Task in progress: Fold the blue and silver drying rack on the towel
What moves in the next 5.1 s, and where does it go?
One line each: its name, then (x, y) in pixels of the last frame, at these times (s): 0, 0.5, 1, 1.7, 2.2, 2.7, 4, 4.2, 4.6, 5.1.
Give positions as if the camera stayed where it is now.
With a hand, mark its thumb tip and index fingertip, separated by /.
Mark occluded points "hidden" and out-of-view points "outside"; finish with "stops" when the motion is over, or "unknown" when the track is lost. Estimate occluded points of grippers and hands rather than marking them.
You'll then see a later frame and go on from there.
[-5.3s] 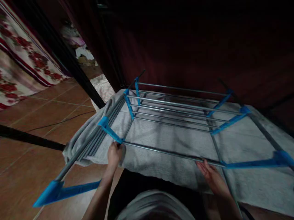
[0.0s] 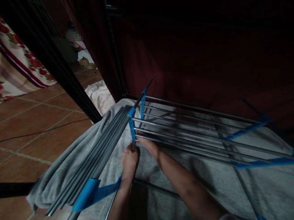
blue and silver drying rack: (184, 153) (185, 153) (185, 154) (181, 149) (188, 149) (187, 148) (182, 146) stops
left hand: (133, 148)/(133, 147) (133, 147)/(135, 147) (133, 144)/(133, 145) (136, 148)/(132, 143) (196, 171)/(197, 168) (234, 174)/(236, 174) (233, 164)/(238, 163) (233, 163)/(240, 163) (231, 163)/(236, 162) (230, 161)/(236, 157)

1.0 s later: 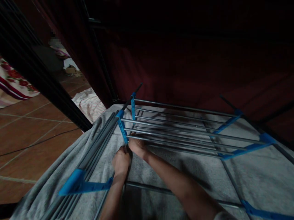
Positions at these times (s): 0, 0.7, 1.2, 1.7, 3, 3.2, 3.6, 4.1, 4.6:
blue and silver drying rack: (177, 152) (173, 148) (179, 147) (178, 146) (174, 145) (174, 145) (174, 146) (173, 146) (170, 143)
left hand: (125, 148)/(127, 150) (128, 151)/(125, 148) (186, 166)/(188, 163) (221, 164)/(223, 164) (220, 155)/(224, 154) (220, 155)/(226, 154) (218, 155)/(223, 154) (217, 153)/(222, 149) (194, 163)/(200, 154)

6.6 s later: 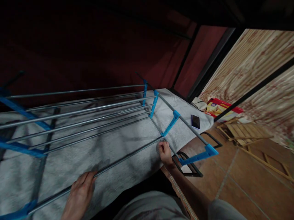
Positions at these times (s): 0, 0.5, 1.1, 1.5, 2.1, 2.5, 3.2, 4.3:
blue and silver drying rack: (113, 130) (114, 129) (114, 129) (114, 129) (113, 130) (109, 132) stops
left hand: (95, 179)/(97, 174) (96, 180)/(97, 173) (94, 182)/(98, 174) (96, 182)/(99, 174) (94, 181)/(99, 173) (93, 181)/(100, 174) outside outside/(35, 212)
right hand: (161, 146)/(159, 146) (165, 143)/(167, 135) (164, 143)/(165, 134) (164, 143)/(165, 134) (163, 144)/(164, 136) (141, 156)/(136, 151) (134, 158)/(129, 157) (134, 159)/(130, 157)

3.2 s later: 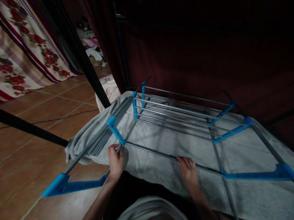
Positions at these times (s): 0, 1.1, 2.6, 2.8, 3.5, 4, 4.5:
left hand: (121, 150)/(120, 145) (124, 147)/(125, 144) (125, 147)/(127, 145) stops
right hand: (180, 165)/(177, 159) (181, 165)/(177, 160) (182, 165)/(177, 160) (181, 165)/(177, 160) (179, 163)/(176, 160) (180, 163)/(177, 160) (156, 157)/(154, 153)

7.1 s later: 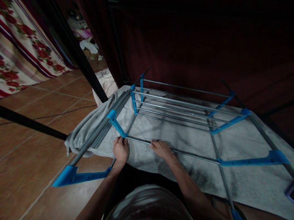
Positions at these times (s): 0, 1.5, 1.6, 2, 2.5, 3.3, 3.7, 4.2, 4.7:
right hand: (151, 146)/(151, 146) (219, 166)/(220, 160) (218, 165)/(221, 160) (218, 165)/(220, 160) (217, 165)/(219, 160) (217, 164)/(216, 162) (216, 165)/(216, 162) (214, 166)/(216, 166) (215, 167)/(216, 168)

